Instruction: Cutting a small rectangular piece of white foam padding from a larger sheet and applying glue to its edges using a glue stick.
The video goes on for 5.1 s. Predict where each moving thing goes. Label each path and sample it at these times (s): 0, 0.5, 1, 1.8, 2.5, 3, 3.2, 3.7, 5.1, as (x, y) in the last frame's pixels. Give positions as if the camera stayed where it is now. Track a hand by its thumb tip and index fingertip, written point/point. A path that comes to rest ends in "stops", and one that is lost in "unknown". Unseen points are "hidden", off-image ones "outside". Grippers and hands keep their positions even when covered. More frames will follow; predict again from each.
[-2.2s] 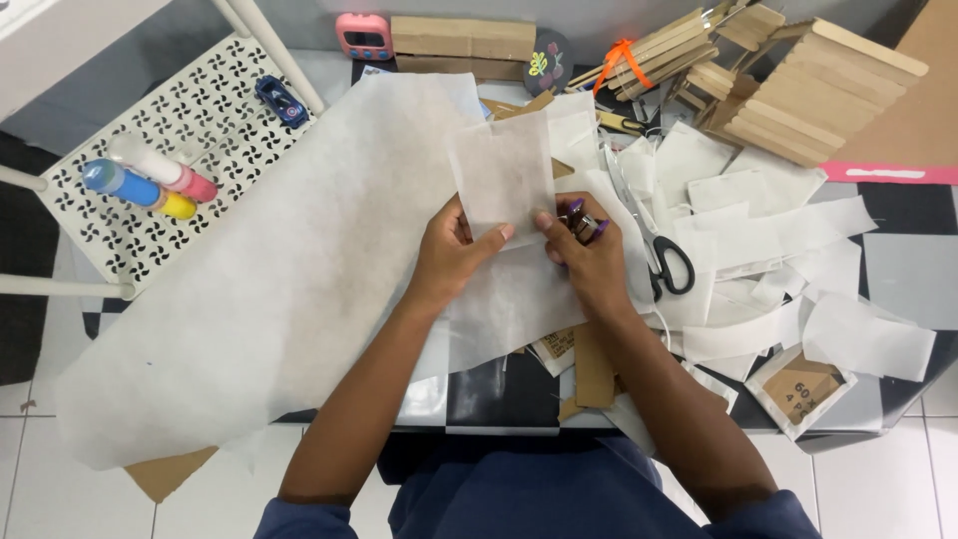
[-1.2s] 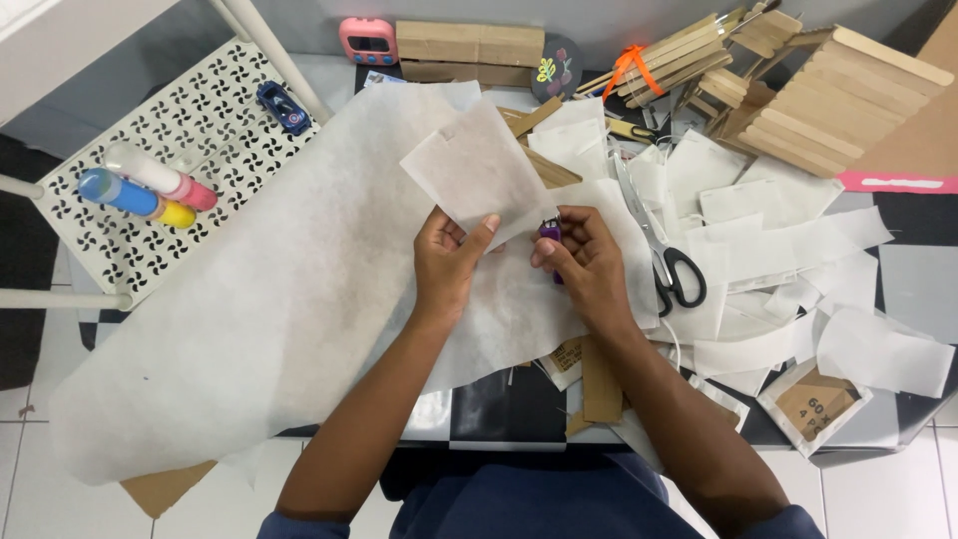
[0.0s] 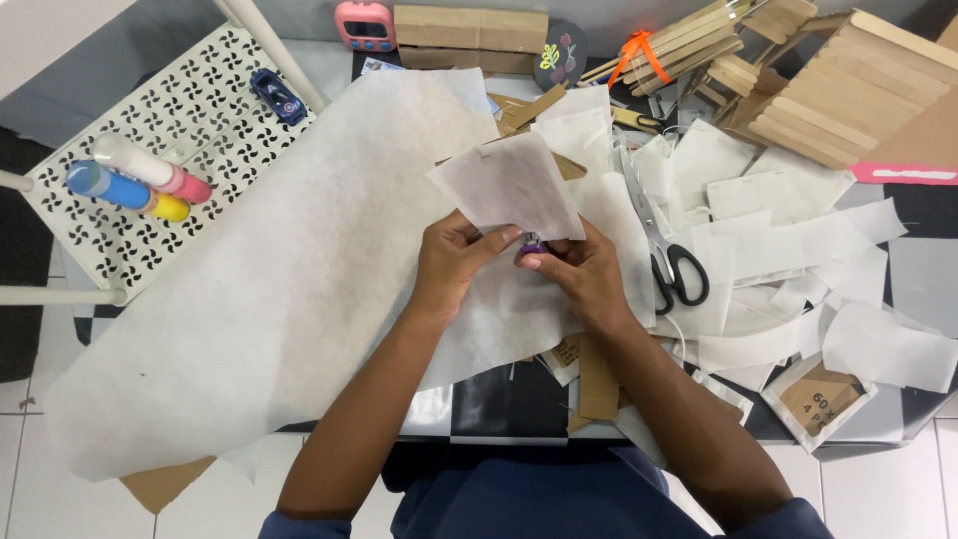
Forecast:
small rectangular white padded pouch: (507, 189) (509, 191) (504, 197) (498, 177) (531, 200) (516, 191) (513, 182) (491, 182) (492, 186)
small purple stapler: (534, 252) (536, 250) (539, 250) (542, 244) (617, 229) (619, 228) (609, 229) (574, 243) (559, 240)
left hand: (514, 236)/(506, 214) (515, 234)/(508, 208) (504, 221)/(494, 211) (503, 225)/(492, 218) (499, 219)/(493, 199) (508, 226)/(494, 208) (485, 204)/(474, 183) (504, 218)/(493, 186) (497, 235)/(482, 190)
right hand: (525, 260)/(545, 240) (521, 254)/(544, 242) (526, 250)/(543, 244) (533, 244)/(542, 223) (574, 217)/(588, 209) (582, 208)/(584, 212) (564, 217)/(571, 223) (528, 237)/(542, 245) (547, 246)/(555, 216)

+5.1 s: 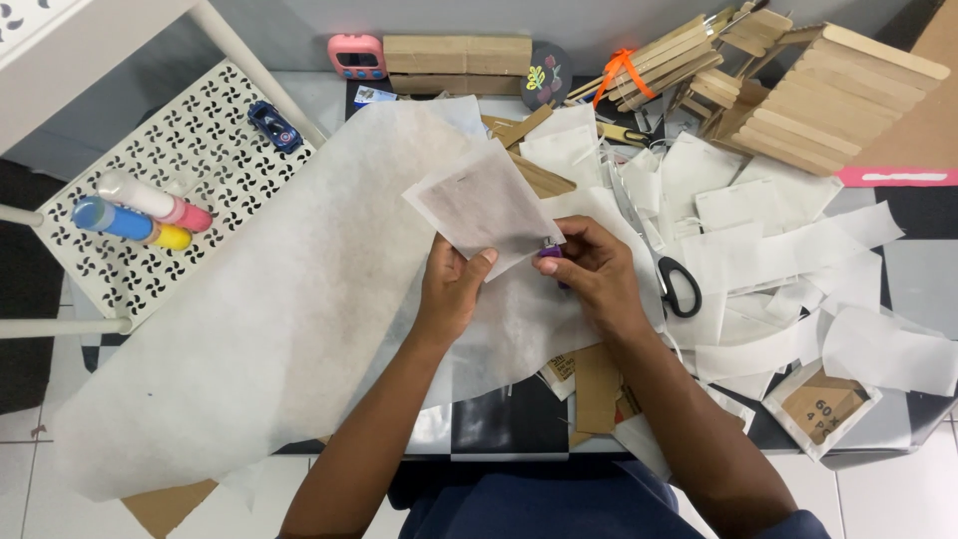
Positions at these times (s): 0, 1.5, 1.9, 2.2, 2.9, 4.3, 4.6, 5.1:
small rectangular white padded pouch: (484, 205) (497, 199) (498, 196) (502, 195) (502, 203) (499, 210) (461, 197) (498, 202)
small purple stapler: (551, 256) (561, 252) (542, 257) (534, 263) (523, 271) (525, 269) (557, 247) (566, 231)
left hand: (491, 253)/(474, 209) (484, 241)/(478, 227) (493, 234)/(479, 229) (496, 238)/(483, 229) (500, 247)/(486, 231) (483, 234)/(467, 203) (472, 230)/(447, 198) (473, 230)/(468, 209)
right hand: (539, 262)/(546, 232) (551, 245)/(555, 235) (537, 264)/(542, 235) (534, 274)/(546, 254) (511, 284)/(534, 273) (514, 276)/(540, 286) (554, 252)/(549, 220) (561, 244)/(561, 210)

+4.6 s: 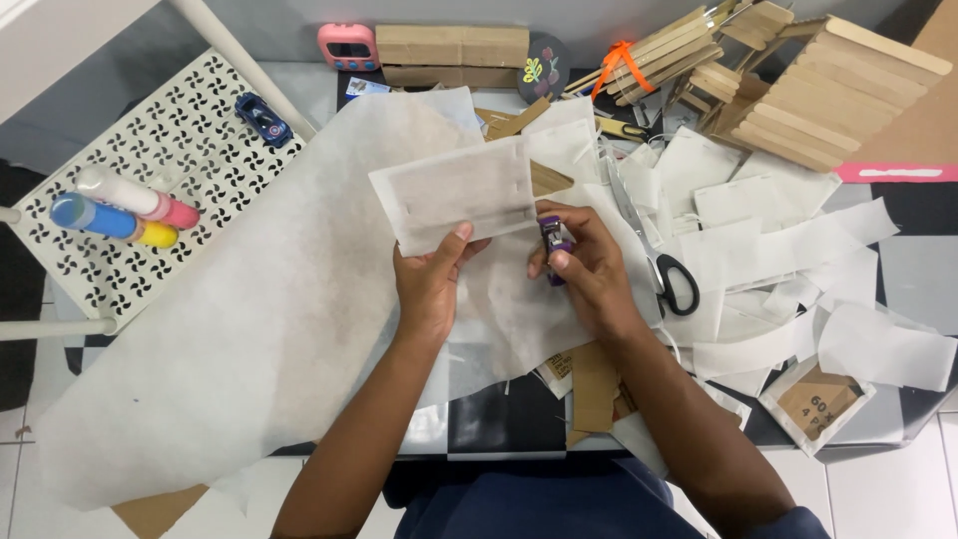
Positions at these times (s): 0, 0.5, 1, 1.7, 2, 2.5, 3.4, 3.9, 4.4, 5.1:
small rectangular white padded pouch: (457, 195) (495, 200) (482, 204) (459, 197) (467, 194) (469, 202) (470, 204) (477, 203) (485, 210) (485, 209)
small purple stapler: (555, 246) (564, 229) (571, 223) (532, 246) (530, 252) (537, 251) (539, 251) (546, 250) (511, 273) (510, 272)
left hand: (468, 229)/(442, 195) (470, 228)/(464, 207) (505, 246)/(479, 229) (503, 244)/(475, 222) (498, 238)/(479, 225) (498, 240)/(487, 221) (497, 240)/(486, 213) (475, 227)/(466, 204) (482, 240)/(473, 230) (487, 238)/(477, 233)
right hand: (552, 251)/(547, 218) (559, 242)/(559, 207) (562, 234)/(569, 197) (527, 260)/(528, 217) (523, 261)/(519, 230) (529, 260)/(528, 230) (533, 256)/(531, 235) (540, 250)/(534, 231) (504, 287)/(521, 277) (502, 286)/(520, 285)

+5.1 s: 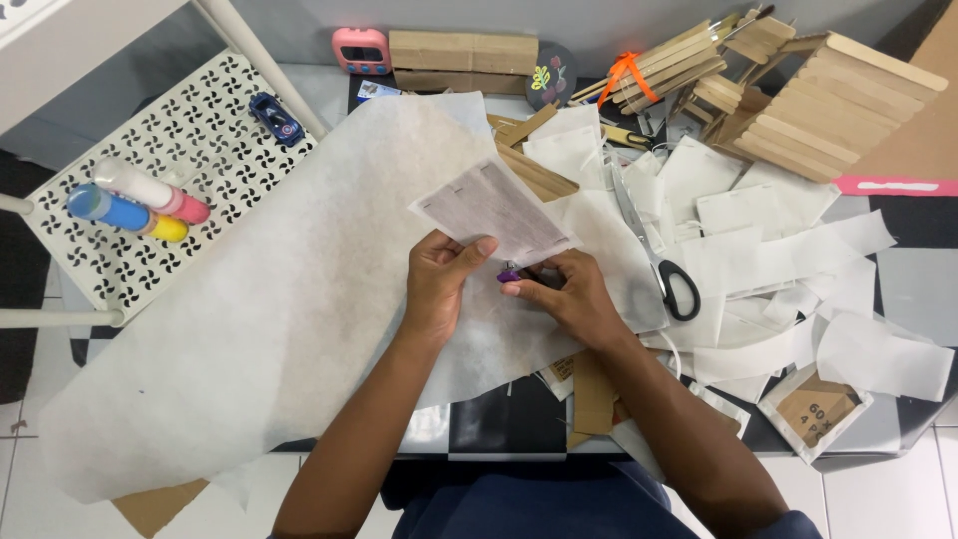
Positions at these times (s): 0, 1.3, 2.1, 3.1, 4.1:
small rectangular white padded pouch: (493, 211) (509, 206) (504, 211) (522, 214) (521, 214)
small purple stapler: (515, 274) (529, 269) (523, 267) (550, 260) (541, 263)
left hand: (493, 240)/(484, 234) (529, 271)/(511, 244) (495, 241)/(478, 218) (511, 248)/(489, 227) (510, 249)/(491, 231)
right hand: (507, 287)/(525, 287) (518, 276)/(537, 277) (512, 272)/(532, 279) (542, 258)/(543, 244) (534, 265)/(540, 240)

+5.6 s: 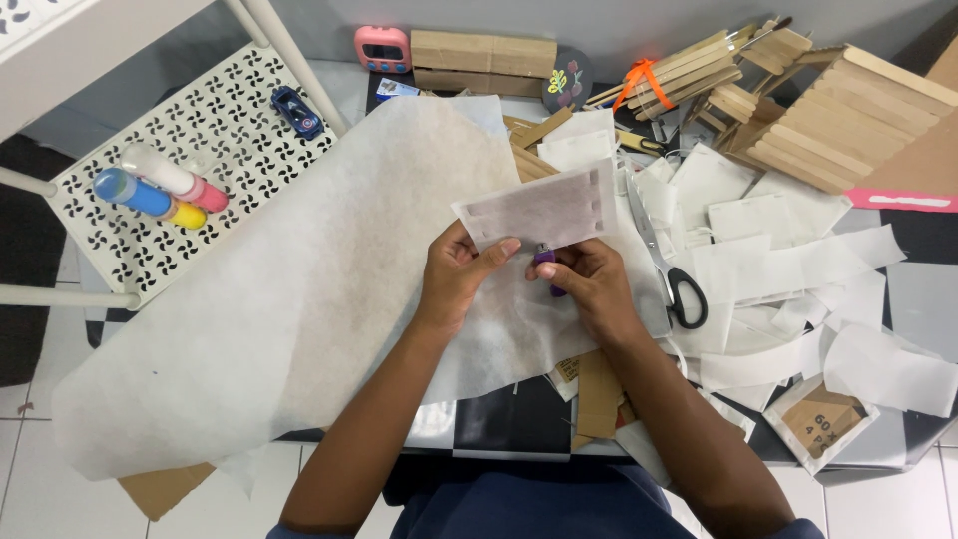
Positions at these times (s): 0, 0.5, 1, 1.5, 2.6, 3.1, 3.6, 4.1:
small rectangular white padded pouch: (534, 211) (537, 214) (536, 211) (532, 210) (528, 217) (528, 221) (523, 227) (505, 202)
small purple stapler: (546, 265) (547, 264) (546, 265) (545, 263) (545, 265) (544, 264) (542, 262) (578, 246)
left hand: (522, 241)/(503, 232) (536, 260)/(516, 240) (508, 245)/(504, 235) (515, 238)/(511, 230) (538, 270)/(523, 241) (542, 259)/(530, 257) (545, 259)/(532, 258) (485, 222)/(471, 196)
right hand: (539, 268)/(543, 242) (542, 267)/(546, 244) (539, 268)/(543, 237) (540, 268)/(542, 234) (540, 266)/(549, 251) (538, 269)/(546, 246) (533, 266)/(539, 236) (587, 228)/(578, 208)

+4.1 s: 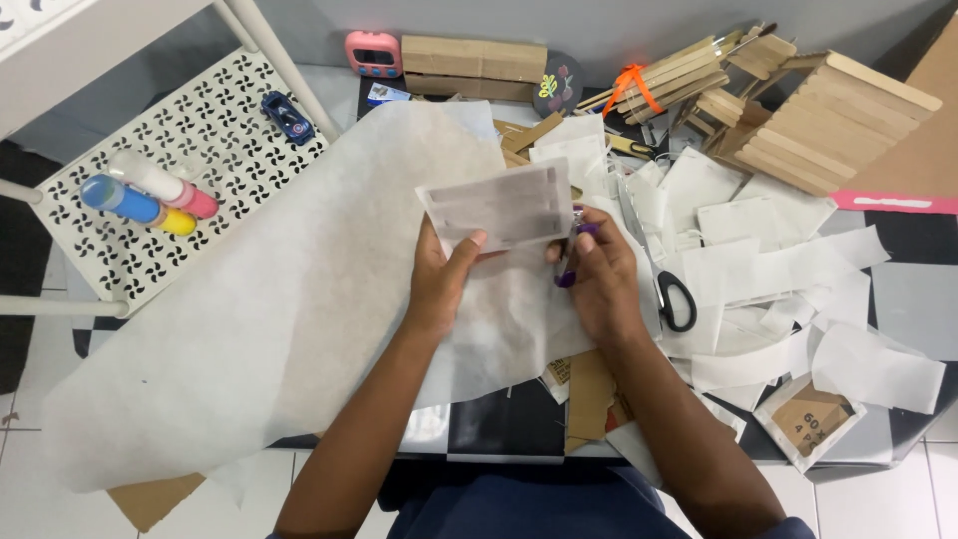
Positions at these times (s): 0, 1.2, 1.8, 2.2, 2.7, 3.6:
small rectangular white padded pouch: (498, 208) (511, 206) (508, 210) (521, 223) stops
small purple stapler: (572, 252) (571, 248) (553, 261) (547, 265) stops
left hand: (479, 228)/(464, 202) (497, 233)/(491, 224) (487, 236)/(483, 224) (499, 241)/(497, 230) stops
right hand: (580, 233)/(571, 213) (544, 252)/(553, 233) (553, 257)/(540, 236) (542, 268)/(543, 246) (539, 267)/(539, 250) (537, 269)/(540, 255)

